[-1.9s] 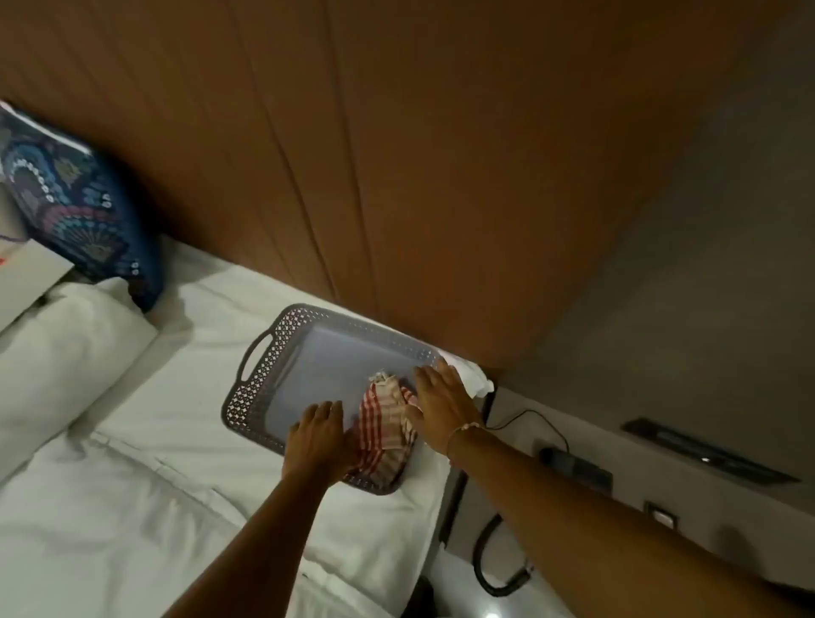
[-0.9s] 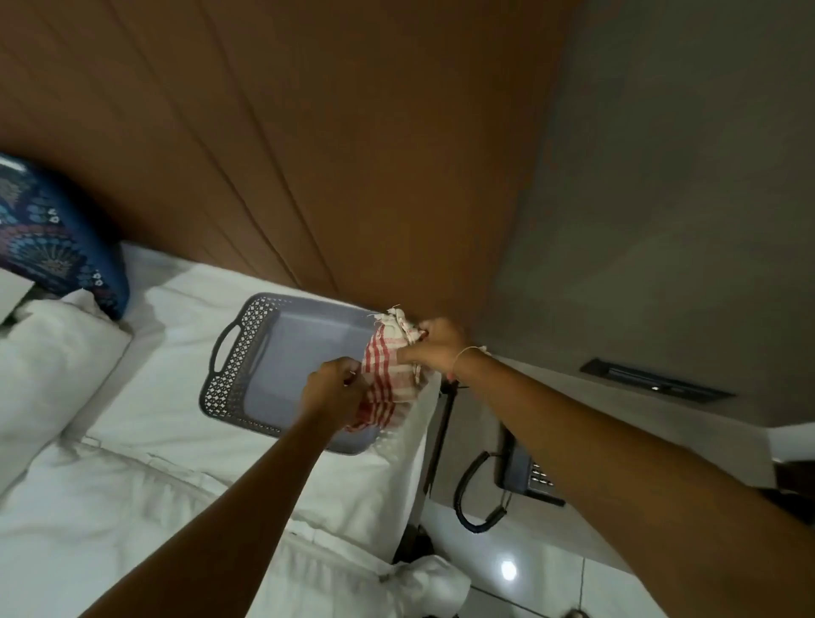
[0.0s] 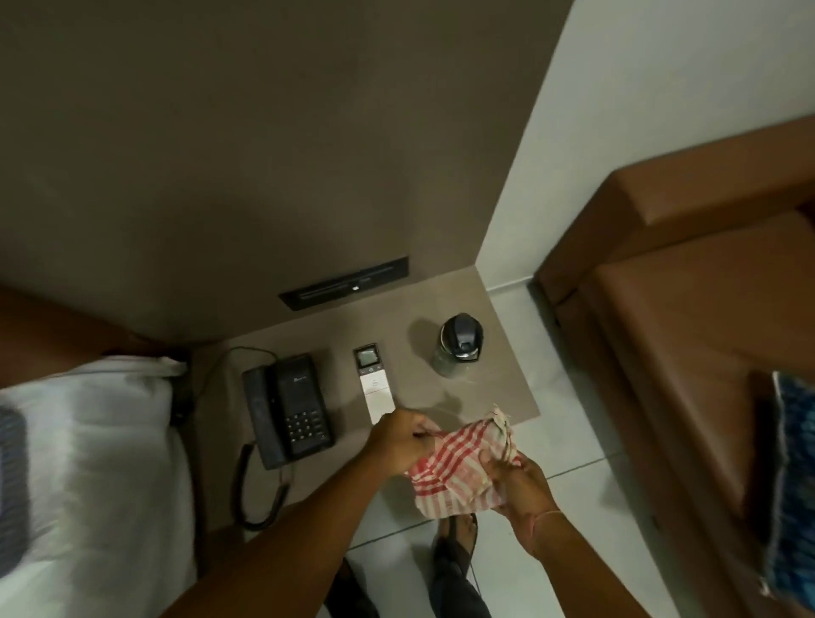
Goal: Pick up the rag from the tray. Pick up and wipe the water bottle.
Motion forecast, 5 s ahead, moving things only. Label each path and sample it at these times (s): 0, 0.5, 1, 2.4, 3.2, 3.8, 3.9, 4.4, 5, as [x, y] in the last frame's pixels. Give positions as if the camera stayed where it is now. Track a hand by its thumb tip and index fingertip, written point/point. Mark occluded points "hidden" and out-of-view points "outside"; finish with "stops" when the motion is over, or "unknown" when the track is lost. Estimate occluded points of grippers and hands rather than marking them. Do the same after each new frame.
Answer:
red and white checked rag: [458, 468] [505, 464] [625, 340] [577, 518] [543, 517] [499, 358] [491, 444] [498, 339] [505, 457]
green water bottle with black lid: [456, 347] [458, 340] [483, 365] [474, 341] [441, 328] [419, 322] [393, 323] [407, 363] [402, 304]
left hand: [437, 446]/[438, 432] [479, 362]/[457, 315] [474, 297]/[473, 291] [521, 118]/[449, 156] [545, 42]/[408, 137] [510, 23]/[383, 131] [452, 51]/[347, 146] [426, 112]/[357, 171] [429, 240]/[386, 234]
right hand: [481, 460]/[478, 453] [524, 458]/[524, 451] [627, 348]/[636, 311] outside outside [440, 600]/[371, 492] outside/[368, 601] [486, 503]/[445, 369] [514, 472]/[491, 422]

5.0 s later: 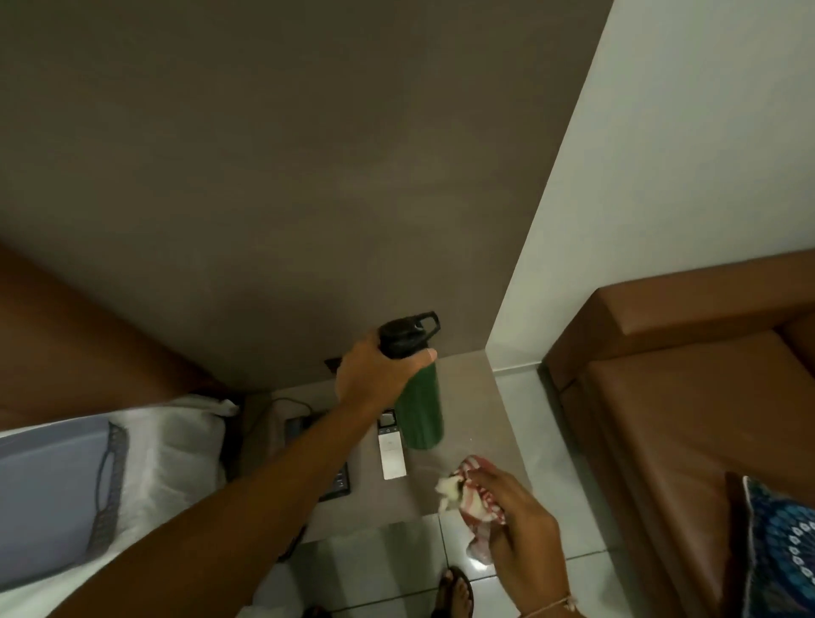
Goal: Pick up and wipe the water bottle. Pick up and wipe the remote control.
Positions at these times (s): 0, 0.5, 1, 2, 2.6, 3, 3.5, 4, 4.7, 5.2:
red and white checked rag: [472, 499] [505, 464] [505, 464] [480, 469] [447, 483] [461, 478] [473, 485] [443, 433] [279, 453] [254, 362]
green water bottle with black lid: [415, 386] [443, 406] [447, 413] stops
white remote control: [391, 446] [391, 446] [391, 446] [391, 446] [391, 446] [391, 446] [386, 444] [355, 428] [278, 410] [286, 457]
left hand: [435, 350]/[410, 340] [462, 410]/[445, 381] [465, 420]/[445, 389] [443, 456]/[428, 429] [434, 498]/[435, 490] [397, 450]/[380, 446] [399, 446]/[382, 438] [331, 414]/[364, 413] [263, 425]/[321, 418] [275, 423]/[328, 409]
right hand: [477, 510]/[463, 471] [519, 449]/[515, 432] [523, 444]/[521, 433] [495, 448]/[493, 434] [454, 471]/[447, 468] [466, 467]/[473, 458] [479, 474]/[485, 465] [446, 427]/[451, 416] [319, 553]/[264, 484] [258, 427]/[225, 358]

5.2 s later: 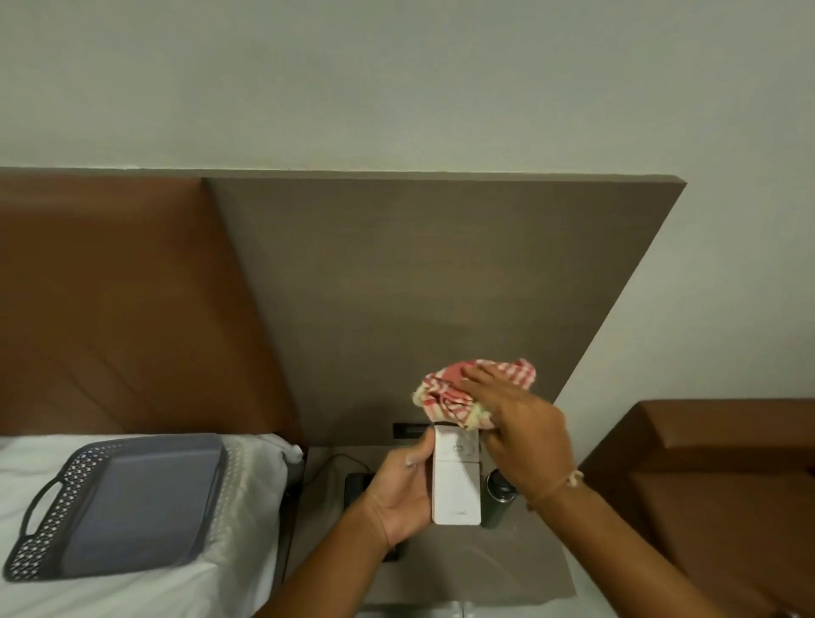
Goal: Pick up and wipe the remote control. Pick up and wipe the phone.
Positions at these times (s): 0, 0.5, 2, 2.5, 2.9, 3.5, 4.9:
red and white checked rag: [466, 387] [457, 487] [545, 556] [537, 551] [495, 559] [433, 569] [373, 520]
white remote control: [456, 459] [434, 430] [443, 522] [442, 520] stops
left hand: [448, 435]/[471, 437] [417, 413]/[448, 421] [433, 517]/[440, 525] [430, 512]/[431, 516] [428, 512]/[429, 515] [328, 514]/[314, 499] [343, 523]/[325, 487]
right hand: [461, 428]/[451, 382] [471, 549]/[453, 480] [556, 535]/[561, 536] [546, 533]/[549, 532] unknown

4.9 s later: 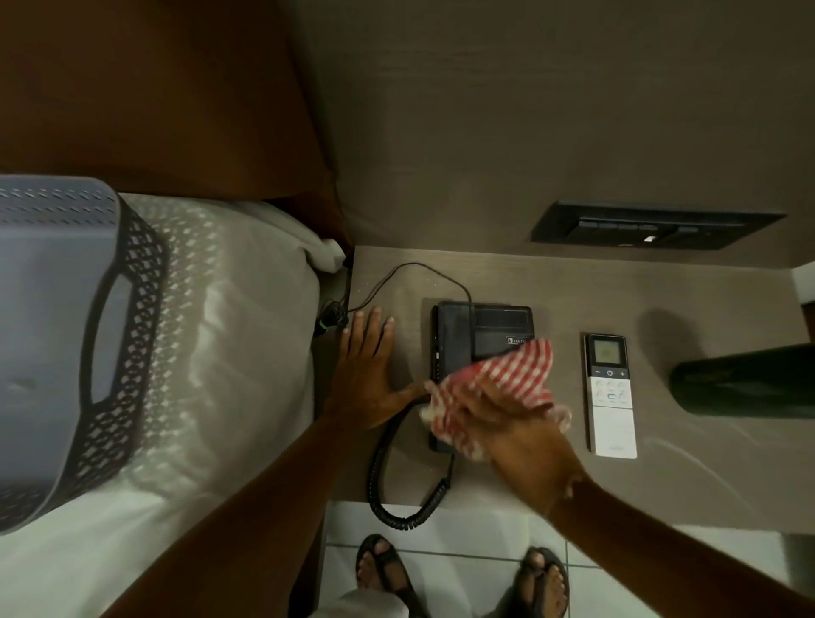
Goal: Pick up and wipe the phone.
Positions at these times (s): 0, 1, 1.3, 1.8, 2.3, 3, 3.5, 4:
red and white checked rag: [494, 389] [498, 417] [489, 339] [493, 411] [484, 424] [532, 353] [523, 396] [533, 399]
right hand: [509, 473]/[464, 422] [516, 503]/[471, 465] [528, 386]/[474, 350] [515, 503]/[463, 465] [484, 527]/[448, 473] [523, 397]/[492, 341] [540, 442]/[526, 384] [542, 447]/[510, 400]

